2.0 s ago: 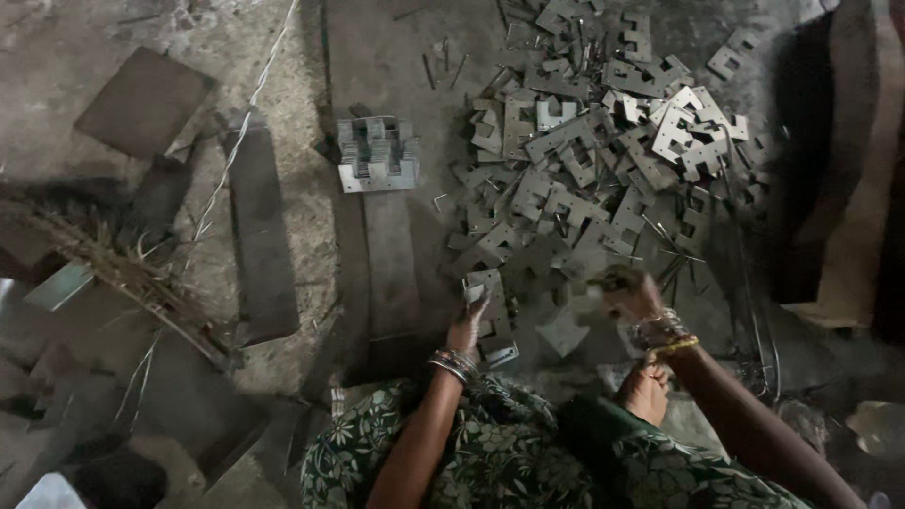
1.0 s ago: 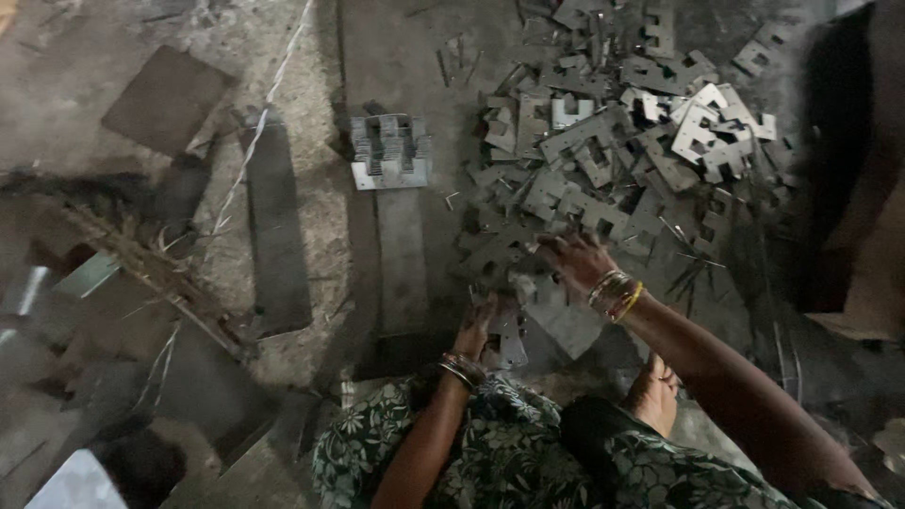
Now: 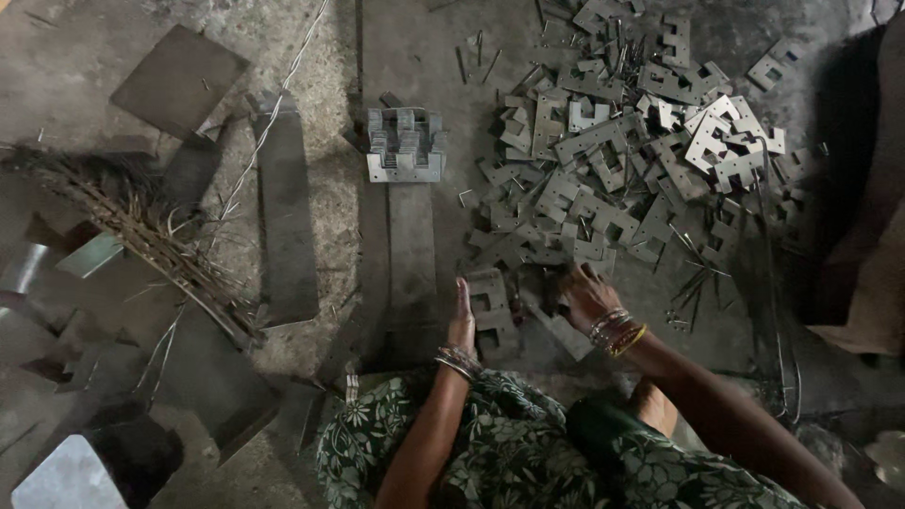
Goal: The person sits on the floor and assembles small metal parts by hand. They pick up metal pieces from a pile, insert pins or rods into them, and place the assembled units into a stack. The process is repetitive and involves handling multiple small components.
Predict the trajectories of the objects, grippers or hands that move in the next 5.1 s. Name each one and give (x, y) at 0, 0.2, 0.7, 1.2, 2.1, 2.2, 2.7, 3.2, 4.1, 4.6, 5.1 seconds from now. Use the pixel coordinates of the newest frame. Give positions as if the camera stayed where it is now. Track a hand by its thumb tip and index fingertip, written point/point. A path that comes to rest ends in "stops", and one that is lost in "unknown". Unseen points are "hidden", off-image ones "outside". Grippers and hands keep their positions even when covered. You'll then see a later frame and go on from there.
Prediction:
bunch of E-shaped metal plates: (489, 314) (488, 314) (490, 310) (489, 310) (500, 318) (499, 322) (505, 323) (511, 323) (510, 323) (511, 314) (509, 314)
left hand: (460, 316)/(468, 285) (455, 299)/(466, 274) (434, 286)/(465, 281) (447, 277)/(455, 281) (468, 286)/(479, 292) (469, 293)/(468, 294) (483, 294)/(486, 297) (494, 292)/(500, 297) (487, 291)/(499, 284) (484, 290)/(506, 279) (489, 283)/(502, 275)
right hand: (572, 307)/(561, 281) (570, 308)/(559, 272) (549, 279)/(522, 256) (544, 257)/(526, 245) (589, 245)/(583, 221) (604, 238)/(599, 214) (600, 251)/(592, 216) (574, 238)/(571, 204) (558, 246)/(575, 212) (584, 268)/(579, 246) (561, 252)/(559, 240)

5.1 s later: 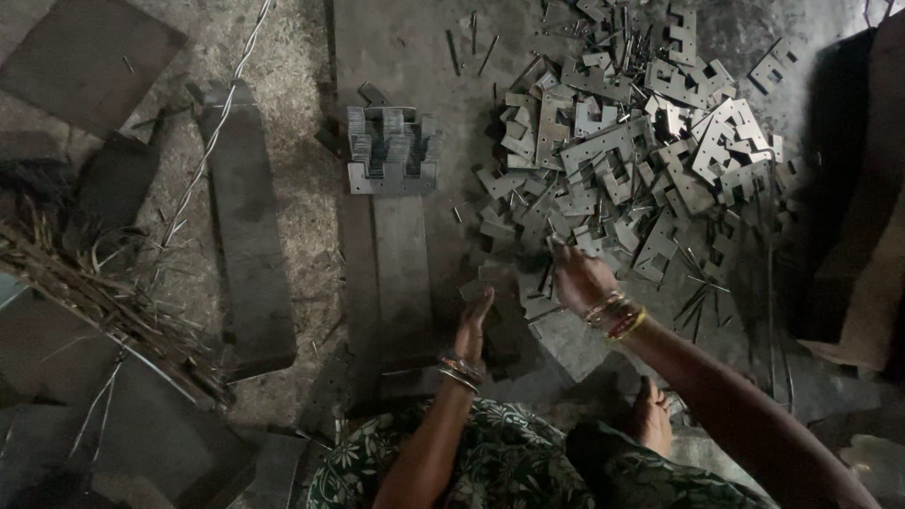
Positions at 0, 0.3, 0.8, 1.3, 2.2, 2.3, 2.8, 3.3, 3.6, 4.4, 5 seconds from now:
left hand: (480, 296)/(490, 283) (471, 295)/(502, 301) (459, 315)/(473, 283) (470, 296)/(469, 285) (461, 311)/(482, 284) (457, 303)/(481, 285) (478, 299)/(500, 299) (487, 307)/(506, 299) (478, 301)/(496, 297) (469, 318)/(489, 298) (462, 307)/(473, 293)
right hand: (561, 267)/(556, 252) (573, 301)/(568, 275) (589, 318)/(584, 279) (615, 297)/(606, 276) (585, 313)/(577, 278) (587, 311)/(578, 281) (588, 296)/(577, 261) (593, 252)/(577, 226) (582, 274)/(571, 260) (559, 243)/(545, 227) (554, 232)/(535, 201)

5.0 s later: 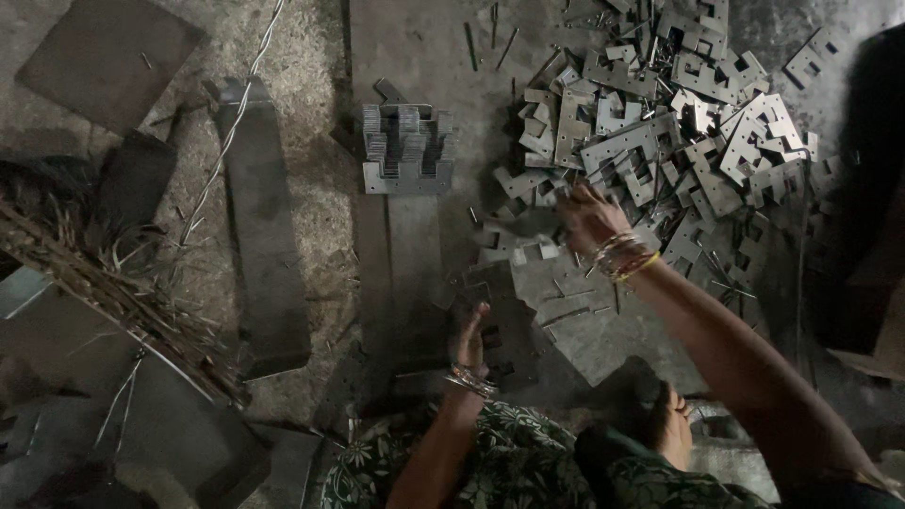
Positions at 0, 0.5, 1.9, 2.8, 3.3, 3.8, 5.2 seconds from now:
bunch of E-shaped metal plates: (506, 335) (498, 335) (471, 304) (479, 310) (486, 318) (534, 311) (542, 328)
left hand: (476, 305)/(488, 291) (472, 308)/(487, 299) (447, 314)/(470, 296) (455, 327)/(474, 303) (464, 330)/(484, 312) (541, 335)/(538, 296) (469, 324)/(483, 285)
right hand: (573, 231)/(554, 199) (524, 266)/(503, 246) (563, 326)/(544, 295) (630, 321)/(614, 295) (533, 319)/(509, 297) (616, 346)/(635, 304) (563, 349)/(583, 305)

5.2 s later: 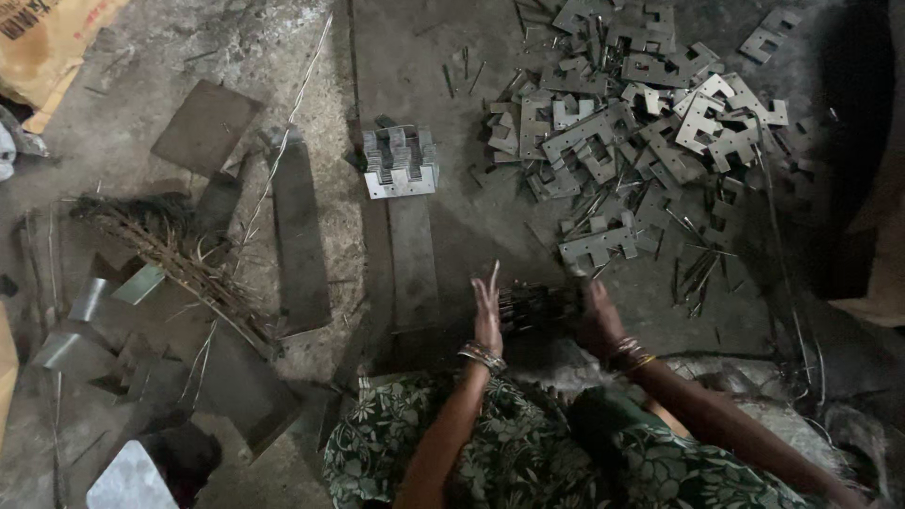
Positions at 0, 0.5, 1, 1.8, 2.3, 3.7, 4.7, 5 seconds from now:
bunch of E-shaped metal plates: (539, 307) (536, 319) (536, 320) (550, 324) (542, 316) (414, 194) hidden hidden
left hand: (475, 310)/(483, 273) (484, 295)/(496, 265) (493, 290)/(504, 274) (530, 351)/(532, 297) (511, 335)/(520, 290) (429, 239)/(412, 204) (505, 322)/(491, 287) (510, 335)/(505, 316)
right hand: (558, 324)/(573, 281) (557, 329)/(571, 292) (559, 338)/(573, 292) (567, 335)/(570, 302) (564, 329)/(568, 291) (704, 306)/(707, 271) (784, 294)/(797, 286) (775, 300)/(789, 284)

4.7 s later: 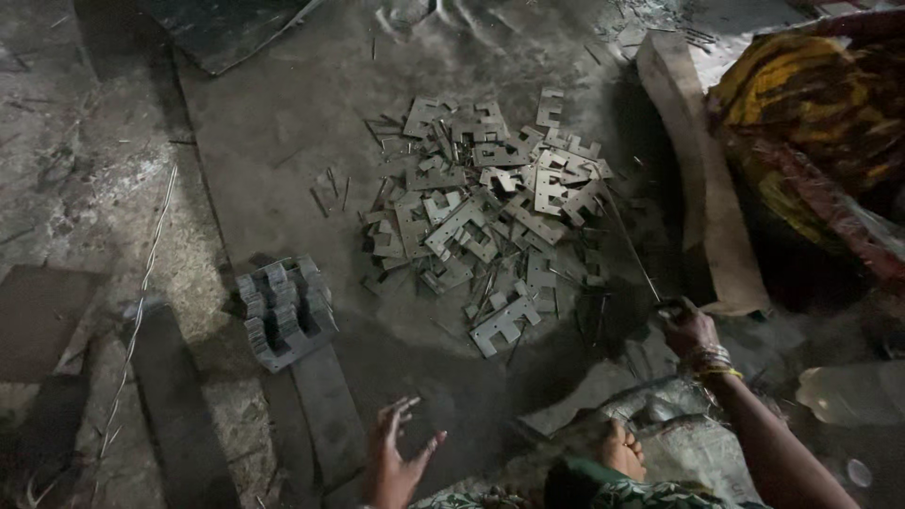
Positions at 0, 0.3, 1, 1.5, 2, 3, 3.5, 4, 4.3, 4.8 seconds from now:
long metal tongs: (659, 300) (654, 300) (688, 316) (650, 368) (673, 358) (652, 229) (593, 343) (679, 301) (610, 349) (630, 215)
left hand: (439, 432)/(414, 398) (449, 438)/(438, 419) (470, 428)/(458, 413) (484, 435)/(474, 415) (481, 435)/(466, 415) (435, 417)/(430, 409) (474, 412)/(465, 403) (455, 418)/(444, 409) (471, 412)/(459, 400) outside/(600, 493)
right hand: (661, 313)/(667, 302) (657, 320)/(661, 303) (676, 342)/(685, 327) (666, 393)/(663, 358) (670, 390)/(673, 362) (627, 238)/(641, 232) (588, 378)/(594, 349) (661, 317)/(669, 302) (617, 370)/(622, 352) (613, 238)/(625, 218)

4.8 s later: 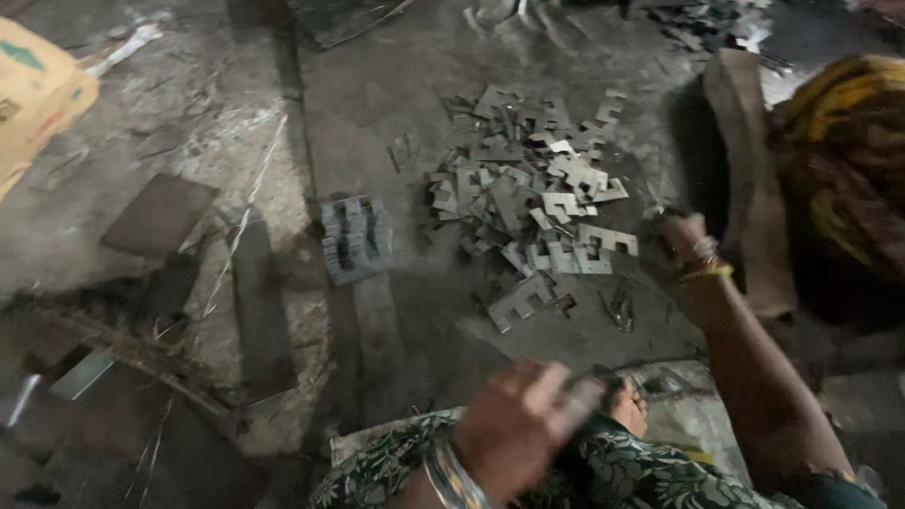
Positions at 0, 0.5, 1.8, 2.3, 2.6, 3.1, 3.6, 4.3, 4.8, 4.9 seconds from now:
long metal tongs: (665, 212) (685, 171) (680, 292) stops
few E-shaped metal plates: hidden hidden hidden hidden hidden (567, 364) (536, 325) (519, 353) (505, 337) (498, 364)
E-shaped metal plate: hidden hidden (510, 309) (510, 309) (510, 309) (515, 313) (488, 329) hidden hidden hidden
left hand: (560, 421)/(582, 383) (619, 461)/(635, 405) (472, 376)/(464, 365) (493, 370)/(487, 357) (487, 378)/(481, 365) (497, 344)/(501, 340) (476, 341)/(475, 359) (499, 357)/(505, 364) (472, 361)/(468, 339) (473, 362)/(475, 338)
right hand: (645, 229)/(660, 215) (657, 191)/(680, 172) (686, 349)/(696, 327) (607, 259)/(611, 258) (553, 267)/(557, 255) (560, 345)/(552, 332) (570, 328)/(545, 325) (553, 373)/(533, 342) (536, 374)/(526, 338) (534, 375)/(523, 338)

